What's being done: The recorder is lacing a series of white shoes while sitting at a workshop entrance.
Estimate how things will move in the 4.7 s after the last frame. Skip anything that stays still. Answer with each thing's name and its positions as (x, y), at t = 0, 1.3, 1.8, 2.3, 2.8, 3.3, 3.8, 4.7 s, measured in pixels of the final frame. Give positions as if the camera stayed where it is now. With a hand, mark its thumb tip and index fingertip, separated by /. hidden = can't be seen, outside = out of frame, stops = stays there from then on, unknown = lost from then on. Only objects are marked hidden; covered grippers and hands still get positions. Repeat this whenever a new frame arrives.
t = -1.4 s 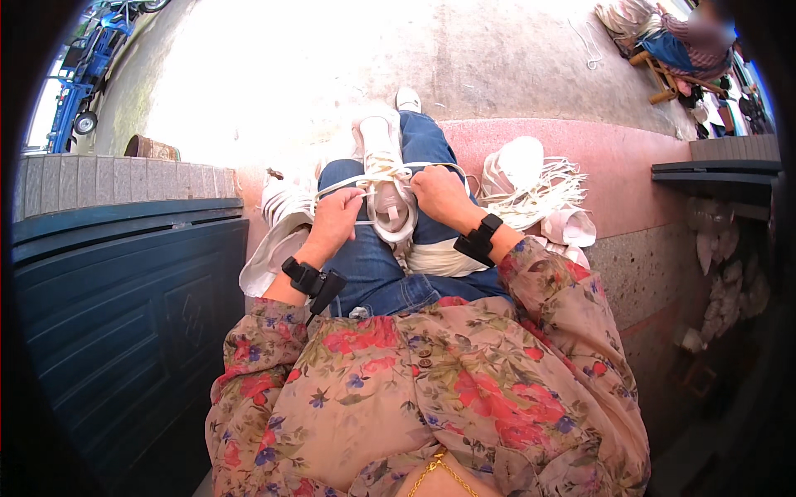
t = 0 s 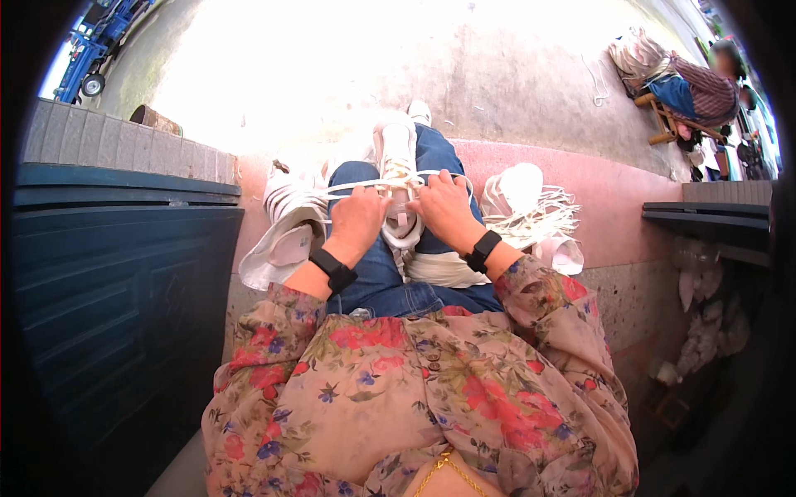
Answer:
white and pink shoe upper: (398, 184) (399, 226) (399, 226) (399, 226) (399, 226) (399, 226) (399, 226) hidden
white and pink shoe upper: (284, 248) (284, 248) (289, 250) (255, 186) (333, 164) (350, 156) (366, 164) (411, 172)
stack of shoe uppers: (290, 199) (290, 199) (290, 199) (290, 199) (304, 219) (280, 150) (274, 153) (288, 192)
left hand: (385, 202)/(375, 203) (277, 223)/(273, 191) (251, 253)/(252, 249) (295, 104)/(290, 78) (343, 258)/(345, 268) (220, 180)/(211, 172) (315, 175)/(311, 177) (389, 249)/(397, 220)
right hand: (418, 204)/(425, 201) (484, 187)/(484, 185) (487, 245)/(481, 247) (333, 227)/(340, 194) (355, 157)/(364, 158) (370, 166)/(378, 164) (397, 167)/(395, 163) (449, 168)/(436, 171)

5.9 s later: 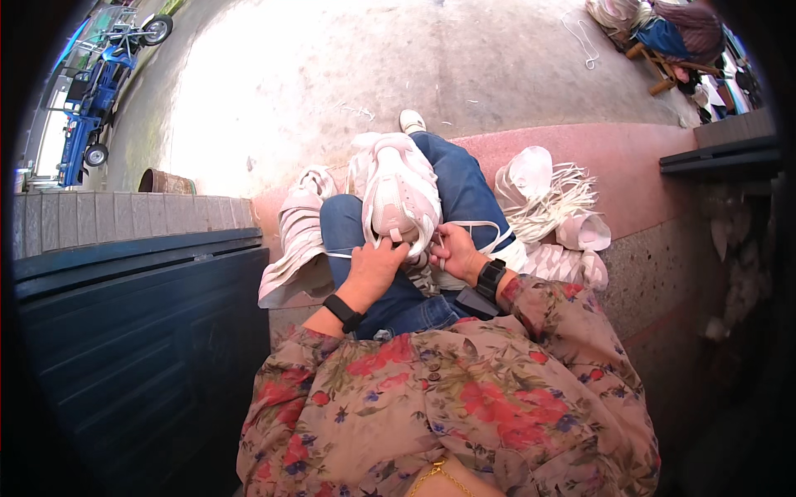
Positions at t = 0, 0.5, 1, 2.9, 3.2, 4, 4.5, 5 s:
white shoelace: (479, 225) (473, 203) (444, 218) (398, 173) (396, 174) (396, 173) (379, 164) (392, 176)
left hand: (398, 264)/(405, 251) (406, 248)/(409, 237) (405, 234)/(411, 251) (397, 177)/(388, 183) (397, 178)/(387, 183) (294, 171)/(301, 167) (120, 261)/(121, 266) (372, 191)/(374, 193)
right hand: (438, 227)/(428, 228) (424, 216)/(438, 208) (413, 246)/(414, 249) (412, 170)/(415, 171) (407, 168)/(408, 171) (464, 171)/(463, 170) (714, 156)/(712, 147) (422, 182)/(422, 184)

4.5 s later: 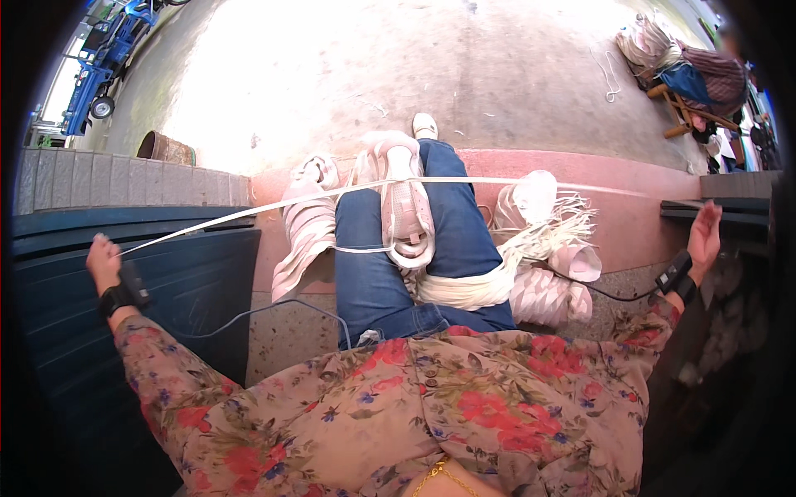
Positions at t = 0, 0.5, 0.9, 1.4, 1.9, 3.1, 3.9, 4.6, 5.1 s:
white shoelace: (400, 181) (396, 182) (394, 182) (392, 182) (396, 183) (396, 184) (391, 184) (388, 183) (409, 206)
left hand: (99, 230)/(100, 236) (372, 194)/(374, 196) (371, 188)/(371, 190) (374, 182)/(370, 182) (386, 199)/(373, 192) (382, 199)/(382, 189) (383, 209)/(376, 214) (386, 199)/(385, 192) (451, 251)/(452, 250)
right hand: (711, 214)/(712, 204) (425, 193)/(425, 195) (418, 182)/(419, 183) (412, 185)/(411, 184) (411, 193)/(419, 184) (420, 193)/(418, 186) (392, 237)/(396, 236) (395, 205)/(399, 202) (450, 185)/(438, 191)

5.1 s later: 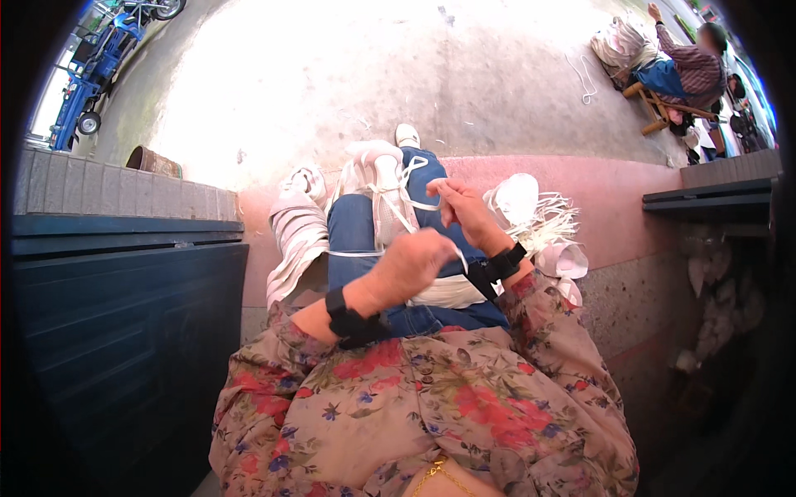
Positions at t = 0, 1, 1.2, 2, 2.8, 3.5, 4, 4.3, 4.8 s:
white shoelace: (400, 205) (412, 184) (427, 168) (422, 146) (390, 193) (393, 190) (401, 189) (396, 189) (390, 191)
left hand: (441, 244)/(442, 244) (363, 179)/(362, 180) (390, 180)/(389, 180) (403, 170)/(404, 171) (356, 203)/(357, 206) (374, 196)/(372, 196) (381, 192)/(377, 188) (378, 198)/(373, 195) (385, 200)/(373, 206)
right hand: (438, 185)/(427, 192) (680, 42)/(660, 27) (704, 44)/(688, 29) unknown

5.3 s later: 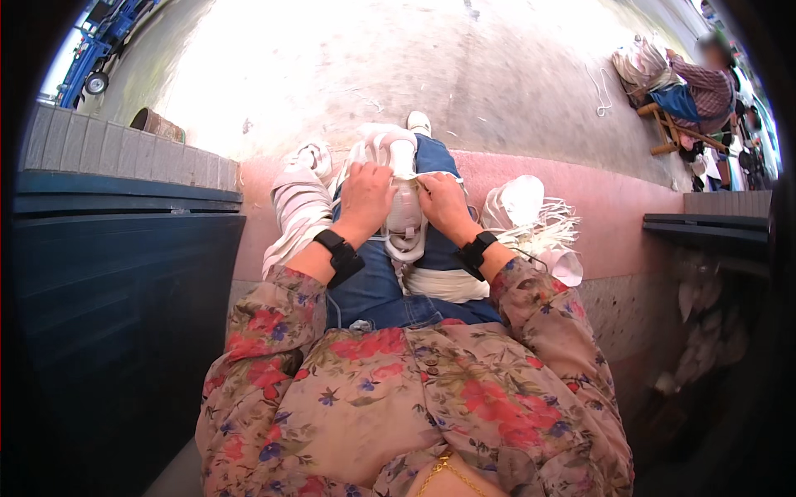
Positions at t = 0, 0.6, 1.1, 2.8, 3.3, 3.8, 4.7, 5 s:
white shoelace: (405, 178) (410, 167) (448, 177) (453, 156) (436, 164) (419, 171) (400, 186) (400, 186)
left hand: (395, 187)/(390, 176) (413, 158)/(407, 151) (389, 157)/(390, 149) (436, 161)/(433, 164) (390, 173)/(387, 171) (328, 72)/(337, 88) (376, 198)/(377, 203) (373, 198)/(373, 201)
right hand: (424, 191)/(421, 184) (426, 186)/(419, 179) (719, 108)/(709, 120) unknown

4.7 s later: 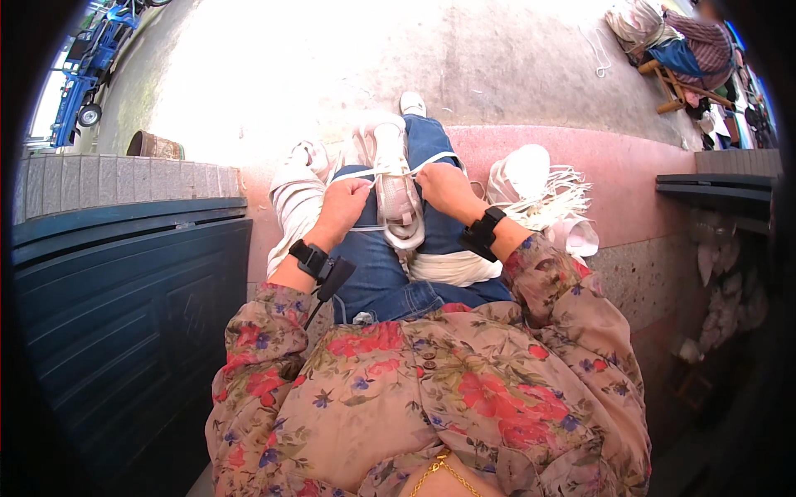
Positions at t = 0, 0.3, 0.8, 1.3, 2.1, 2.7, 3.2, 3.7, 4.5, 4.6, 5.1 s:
left hand: (369, 187)/(372, 191) (367, 188)/(367, 190) (380, 183)/(369, 183) (379, 190)/(379, 185) (390, 181)/(392, 177) (382, 186)/(380, 187) (393, 184)/(393, 181) (395, 182)/(392, 165) (395, 203)/(385, 204) stops
right hand: (422, 177)/(426, 184) (414, 179)/(419, 185) (416, 177)/(420, 175) (420, 181)/(423, 181) (413, 173)/(415, 175) (393, 174)/(398, 175) (421, 192)/(418, 179) (412, 184)/(411, 167) (410, 183)/(409, 183) (409, 183)/(410, 182) (399, 181)/(397, 173)

